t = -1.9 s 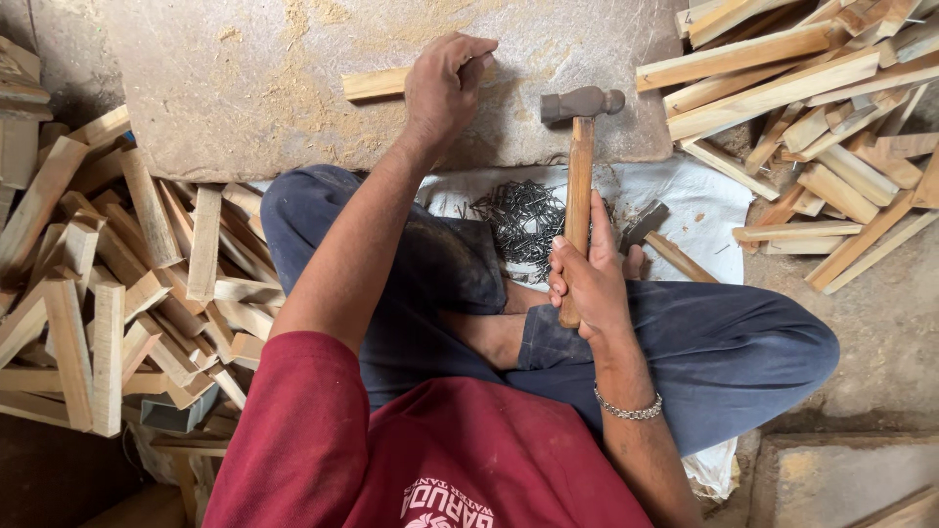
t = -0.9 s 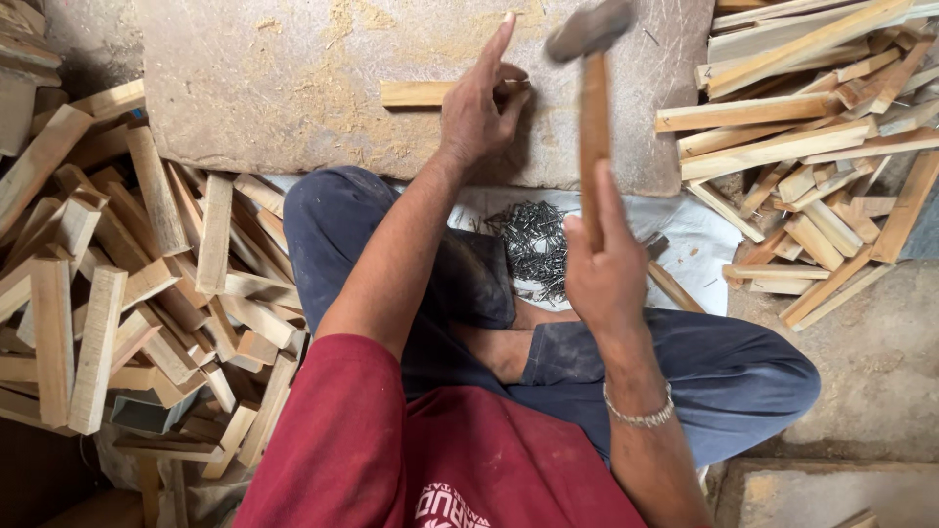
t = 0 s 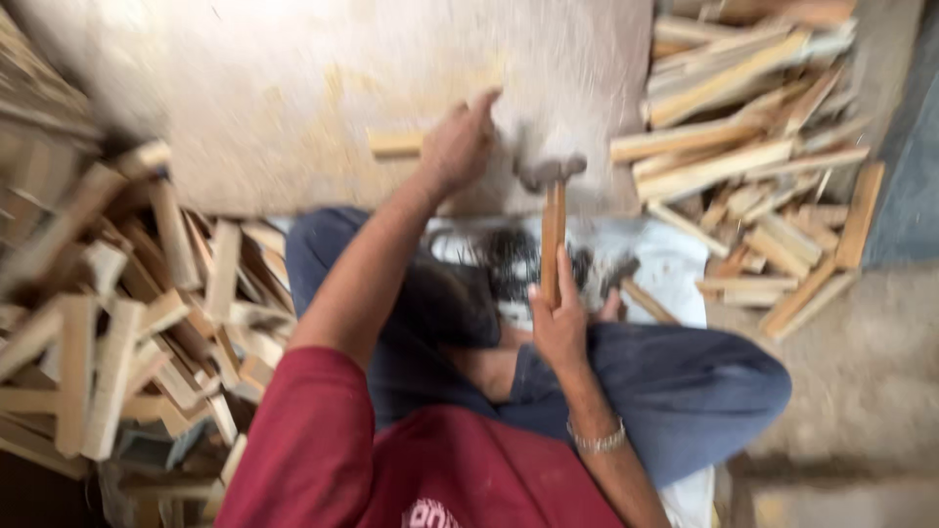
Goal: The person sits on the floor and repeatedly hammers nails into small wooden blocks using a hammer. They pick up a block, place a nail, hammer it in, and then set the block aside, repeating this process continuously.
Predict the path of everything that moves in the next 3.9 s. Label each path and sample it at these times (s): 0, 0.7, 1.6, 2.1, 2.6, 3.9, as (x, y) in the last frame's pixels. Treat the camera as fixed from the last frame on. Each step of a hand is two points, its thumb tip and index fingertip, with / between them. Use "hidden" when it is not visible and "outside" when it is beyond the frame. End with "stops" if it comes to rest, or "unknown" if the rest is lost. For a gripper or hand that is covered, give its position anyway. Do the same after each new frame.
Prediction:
pale yellow wooden block: (423, 144) (442, 137) (446, 128) stops
left hand: (484, 133)/(490, 93) (403, 116)/(380, 95) (511, 273)/(507, 263) (524, 259)/(514, 257) (522, 253)/(529, 239) (480, 153)/(484, 151)

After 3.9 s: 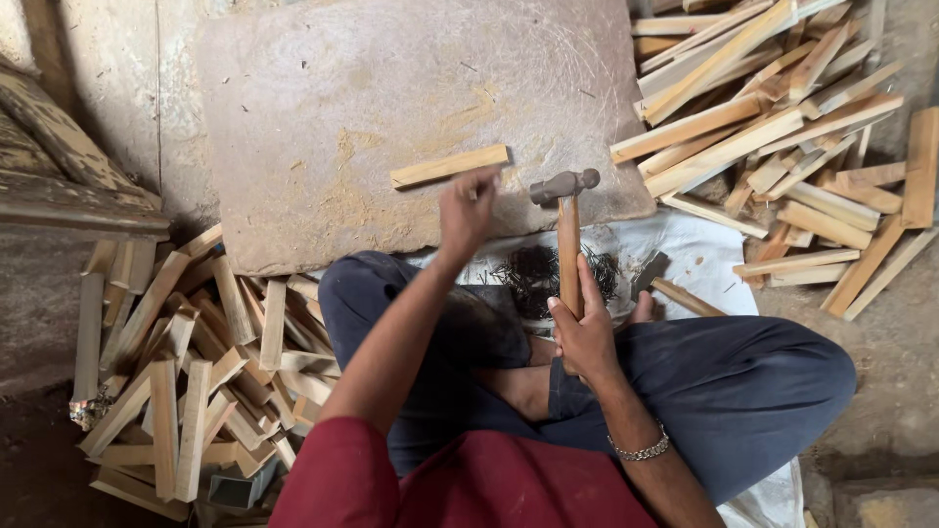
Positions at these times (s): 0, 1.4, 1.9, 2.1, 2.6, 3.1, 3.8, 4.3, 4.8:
ball-peen hammer with wooden handle: (568, 249) (552, 184) (542, 185) (551, 186) (542, 180) (542, 194) (551, 259) (552, 263) (567, 257)
pale yellow wooden block: (449, 166) (441, 171) (444, 171) (445, 172) (447, 173) (446, 172) (455, 160) (705, 111) (705, 111)
left hand: (493, 180)/(497, 177) (505, 159)/(484, 118) (510, 160)/(482, 115) (510, 159)/(479, 111) (491, 161)/(473, 114) (494, 159)/(476, 117) (443, 168)/(444, 122) (659, 131)/(633, 54) (326, 202)/(316, 205)
right hand: (550, 304)/(581, 255) (546, 258)/(565, 207) (542, 256)/(557, 204) (548, 258)/(565, 205) (540, 247)/(559, 200) (545, 265)/(563, 215) (536, 300)/(563, 258) (537, 298)/(565, 256) (554, 295)/(583, 250)

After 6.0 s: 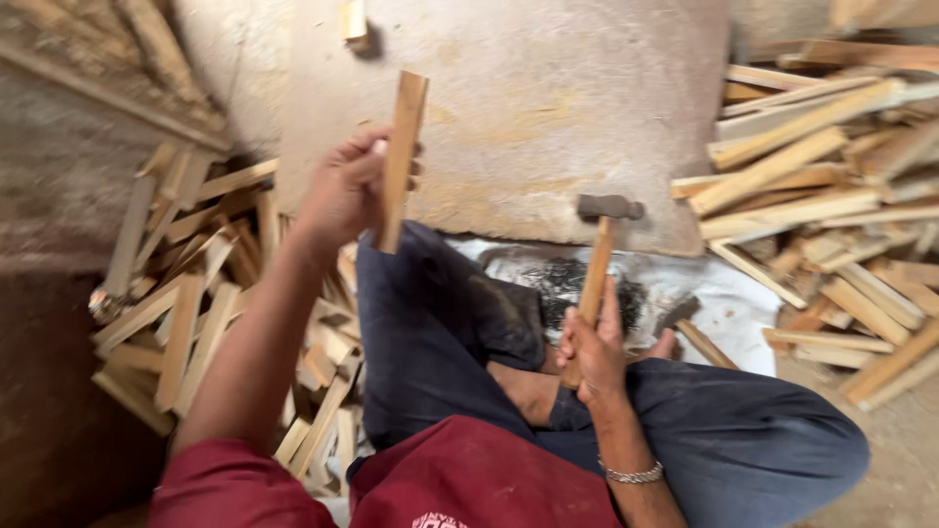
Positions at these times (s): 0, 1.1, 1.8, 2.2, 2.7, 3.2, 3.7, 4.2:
ball-peen hammer with wooden handle: (596, 276) (595, 276) (600, 278) (598, 278) (601, 276) (601, 204) (617, 266) (609, 270)
orange-brown wooden block: (401, 161) (519, 171) (523, 161) (510, 163) (510, 163) (510, 163) (510, 163) (501, 162)
left hand: (392, 152)/(412, 128) (508, 184)/(506, 168) (516, 174)/(512, 172) (543, 307)/(552, 296) (569, 304)/(568, 299) (572, 288)/(571, 288) (549, 253)/(553, 255) (542, 155)/(547, 148)
right hand: (570, 312)/(606, 274) (570, 315)/(606, 279) (575, 319)/(612, 285) (573, 314)/(611, 280) (576, 312)/(615, 277) (577, 264)/(609, 217) (591, 307)/(629, 265) (583, 311)/(619, 274)

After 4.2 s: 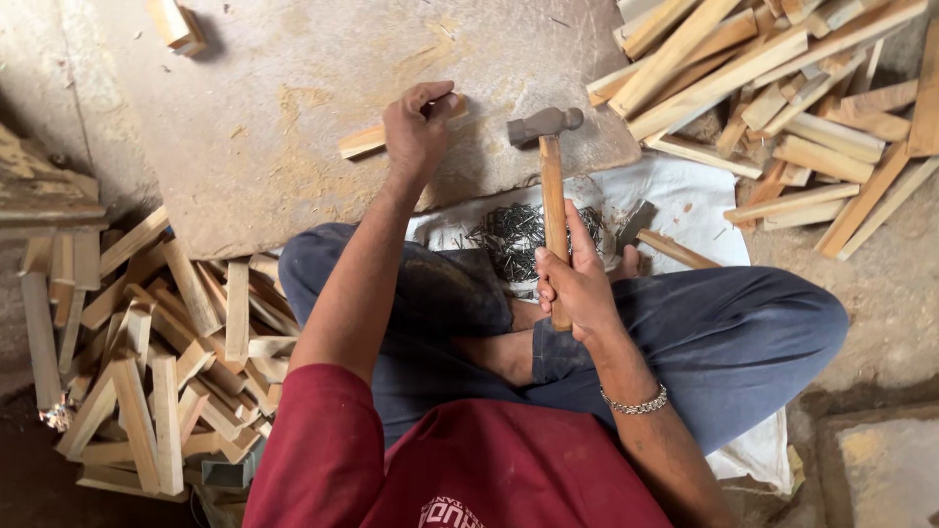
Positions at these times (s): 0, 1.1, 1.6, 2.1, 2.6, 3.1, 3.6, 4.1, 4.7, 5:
ball-peen hammer with wooden handle: (553, 202) (549, 193) (509, 136) (526, 128) (507, 145) (555, 203) (557, 205) (558, 207) (565, 201) (554, 149)
orange-brown wooden block: (393, 131) (390, 133) (386, 134) (385, 131) (386, 133) (412, 99) (411, 131) (401, 131) stops
left hand: (450, 98)/(452, 88) (464, 99)/(466, 99) (480, 102)/(432, 52) (452, 115)/(415, 59) (451, 111)/(419, 57) (431, 54)/(439, 48) (408, 130)/(386, 111) (499, 191)/(477, 181) (532, 242)/(533, 237) (537, 231)/(539, 223)
right hand: (538, 254)/(566, 202) (537, 253)/(565, 196) (520, 217)/(532, 155) (515, 211)/(534, 167) (517, 223)/(529, 167) (540, 259)/(570, 205) (540, 261)/(572, 208) (541, 258)/(572, 206) (547, 254)/(578, 201) (540, 216)/(565, 158)

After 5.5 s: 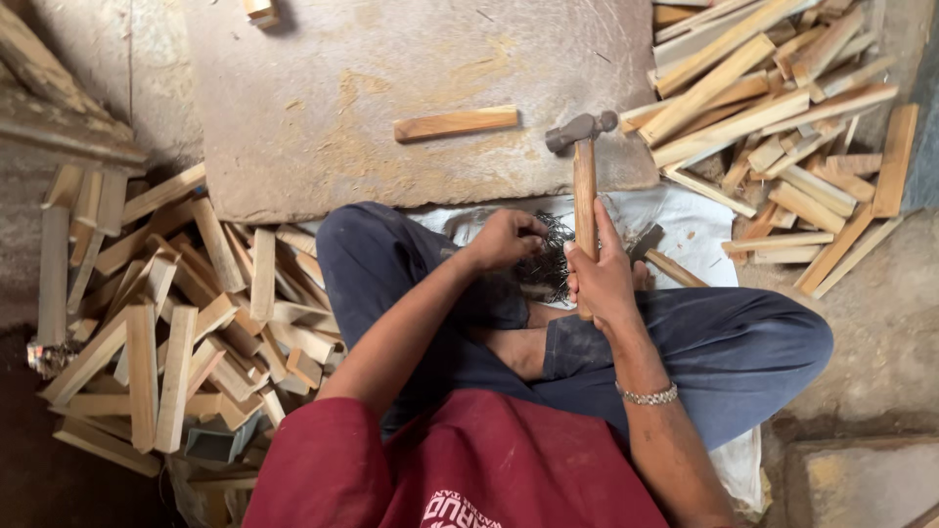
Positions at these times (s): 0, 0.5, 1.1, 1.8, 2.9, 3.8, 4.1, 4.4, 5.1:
ball-peen hammer with wooden handle: (584, 198) (580, 214) (578, 216) (556, 148) (554, 150) (543, 231) (546, 236) (553, 245) (581, 221)
orange-brown wooden block: (456, 123) (456, 123) (453, 121) (443, 126) (446, 126) (482, 110) (627, 97) (806, 81) (806, 81)
left hand: (541, 241)/(547, 233) (485, 127)/(497, 129) (490, 115)/(492, 113) (509, 129)/(483, 73) (488, 124)/(474, 62) (447, 130)/(445, 69) (703, 78)/(703, 28) (621, 179)/(639, 134) (191, 266)/(171, 248)
right hand: (566, 251)/(597, 204) (559, 260)/(589, 216) (559, 263)/(588, 222) (546, 221)/(566, 170) (543, 223)/(564, 175) (523, 273)/(549, 234) (530, 271)/(553, 235) (539, 266)/(540, 263) (566, 261)/(562, 247)

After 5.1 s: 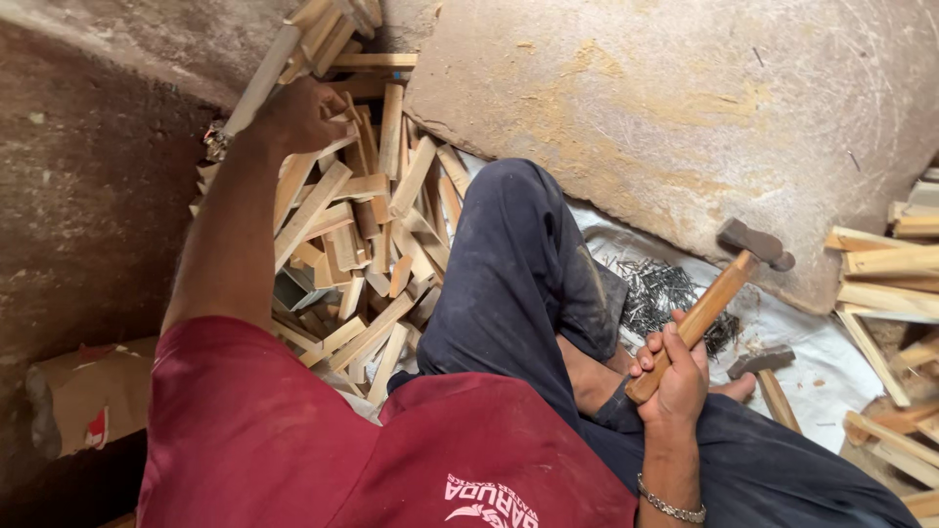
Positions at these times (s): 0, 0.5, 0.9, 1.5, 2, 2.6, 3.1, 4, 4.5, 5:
ball-peen hammer with wooden handle: (712, 301) (706, 299) (690, 296) (692, 300) (708, 311) (735, 269) (711, 304) (702, 306) (743, 264) (756, 218)
light tan wooden block: hidden (333, 61) (646, 108) (672, 153) (672, 153) (672, 153) (672, 153) (650, 146) stops
left hand: (351, 134)/(343, 110) (333, 82)/(333, 74) (569, 81)/(565, 77) (628, 214)/(626, 201) (639, 306)/(640, 303) (646, 305)/(652, 300) (664, 223)/(669, 216) (685, 156)/(691, 154) (698, 176)/(711, 123) (702, 182)/(714, 114)
right hand: (672, 328)/(674, 312) (666, 325)/(670, 311) (651, 322)/(655, 306) (656, 322)/(655, 300) (660, 327)/(668, 329) (687, 294)/(699, 289) (671, 324)/(681, 305) (664, 325)/(669, 307) (686, 308)/(757, 283) (696, 283)/(756, 248)

